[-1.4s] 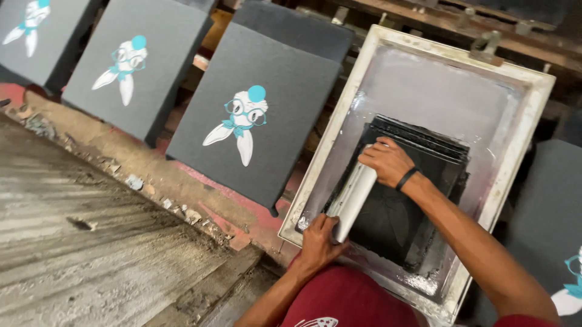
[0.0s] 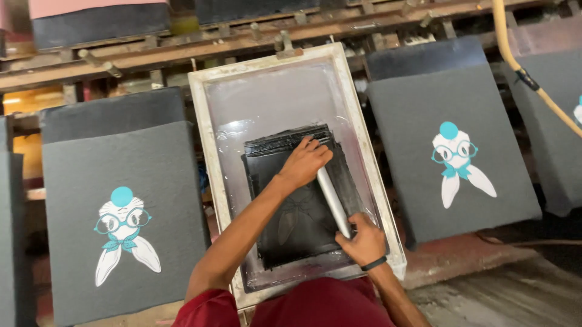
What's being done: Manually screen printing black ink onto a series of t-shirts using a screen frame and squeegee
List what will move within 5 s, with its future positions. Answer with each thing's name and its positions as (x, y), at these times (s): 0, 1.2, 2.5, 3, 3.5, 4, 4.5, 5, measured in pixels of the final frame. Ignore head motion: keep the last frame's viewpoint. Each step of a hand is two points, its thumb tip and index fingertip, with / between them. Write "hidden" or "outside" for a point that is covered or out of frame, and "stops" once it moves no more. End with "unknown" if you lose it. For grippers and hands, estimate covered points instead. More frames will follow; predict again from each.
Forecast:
aluminum squeegee: (330, 194) (296, 183) (318, 260) (307, 212) (296, 154) (304, 206) (319, 260) (310, 212)
left hand: (318, 160)/(323, 160) (261, 196)/(261, 191) (274, 281)/(282, 269) (282, 240)/(276, 228) (268, 168)/(262, 161) (272, 222)/(272, 218) (286, 277)/(287, 272) (278, 229)/(273, 219)
right hand: (339, 235)/(349, 223) (324, 182)/(327, 173) (352, 255)/(345, 248) (334, 211)/(329, 198) (330, 153)/(327, 146) (335, 203)/(330, 200) (345, 249)/(343, 253) (342, 214)/(340, 202)

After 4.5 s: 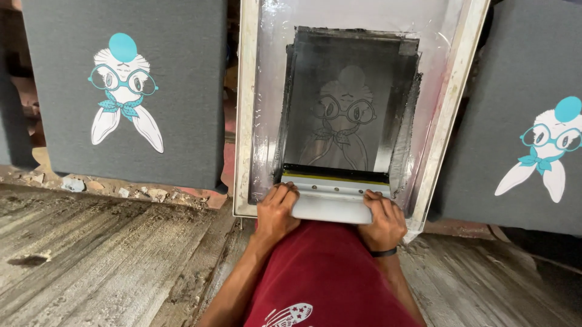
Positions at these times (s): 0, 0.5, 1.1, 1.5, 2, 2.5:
aluminum squeegee: (334, 198) (348, 148) (361, 47) (374, 46) (424, 138) (434, 139)
white screen printing frame: (350, 82) (350, 82) (350, 82) (350, 82) (341, 85) (351, 68)
left hand: (292, 201)/(296, 197) (304, 154)/(303, 141) (315, 51)/(314, 39) (314, 84)/(283, 20) (239, 165)/(235, 186) (237, 159)/(235, 178)
right hand: (367, 199)/(364, 202) (382, 163)/(386, 148) (400, 64)/(402, 50) (397, 85)/(415, 75) (414, 169)/(426, 157) (417, 170)/(432, 153)

